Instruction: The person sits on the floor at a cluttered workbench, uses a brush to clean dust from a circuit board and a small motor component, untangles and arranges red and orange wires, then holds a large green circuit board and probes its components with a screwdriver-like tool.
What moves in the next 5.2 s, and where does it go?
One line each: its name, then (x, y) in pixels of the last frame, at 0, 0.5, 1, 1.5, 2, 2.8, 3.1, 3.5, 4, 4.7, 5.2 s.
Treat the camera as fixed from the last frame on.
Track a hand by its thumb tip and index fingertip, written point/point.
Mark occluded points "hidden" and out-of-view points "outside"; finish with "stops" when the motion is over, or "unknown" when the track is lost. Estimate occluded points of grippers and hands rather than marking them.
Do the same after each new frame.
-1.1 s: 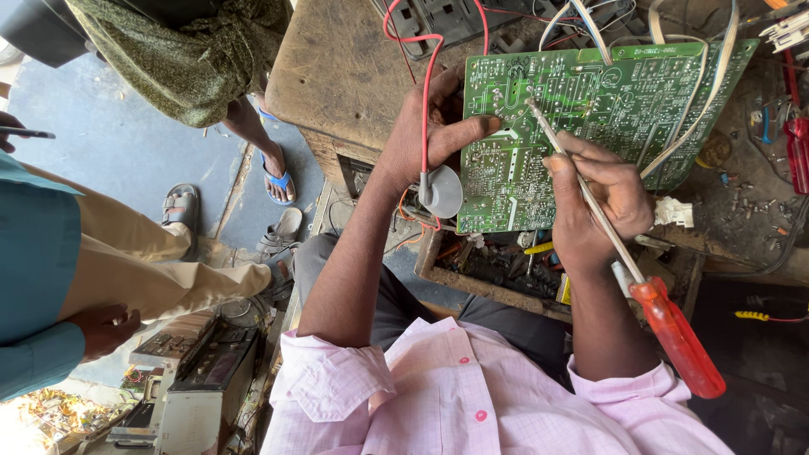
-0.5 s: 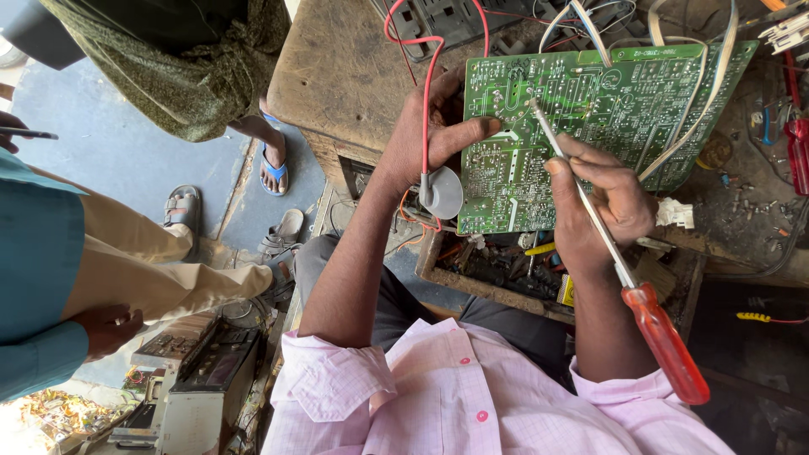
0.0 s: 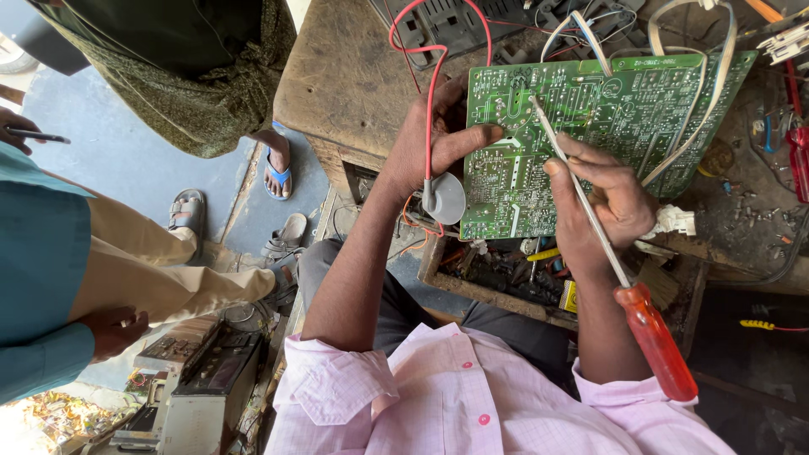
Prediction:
red-handled screwdriver: (612, 257) (621, 253) (629, 263) (612, 264) (603, 261) (616, 280) (587, 267) (583, 265) (588, 271) (602, 271) (616, 270)
left hand: (497, 136)/(494, 89) (496, 133)/(495, 88) (493, 136)/(490, 94) (484, 136)/(481, 75) stops
right hand: (552, 161)/(573, 165) (556, 165)/(578, 167) (563, 173)/(580, 175) (545, 181)/(564, 184) (540, 179)/(555, 181) (546, 191)/(566, 189) (531, 198)/(548, 192) (523, 196)/(543, 189) (531, 197)/(547, 193) (537, 196)/(551, 188) (548, 191)/(560, 183)

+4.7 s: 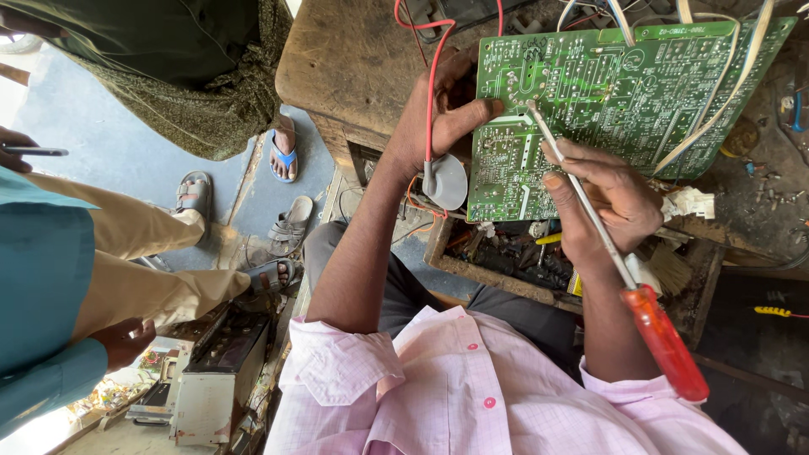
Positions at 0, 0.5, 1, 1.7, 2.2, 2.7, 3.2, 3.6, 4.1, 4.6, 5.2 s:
red-handled screwdriver: (614, 253) (629, 252) (632, 252) (607, 238) (601, 241) (592, 245) (612, 237) (610, 239) (611, 238) (615, 226) (614, 238)
right hand: (548, 175)/(564, 166) (560, 169)/(573, 161) (560, 169)/(573, 161) (542, 163)/(561, 151) (537, 167)/(558, 158) (528, 168)/(548, 160) (546, 155)/(560, 149) (541, 158)/(557, 151) (539, 158)/(554, 149) (550, 142)/(560, 136) (546, 149)/(555, 144)

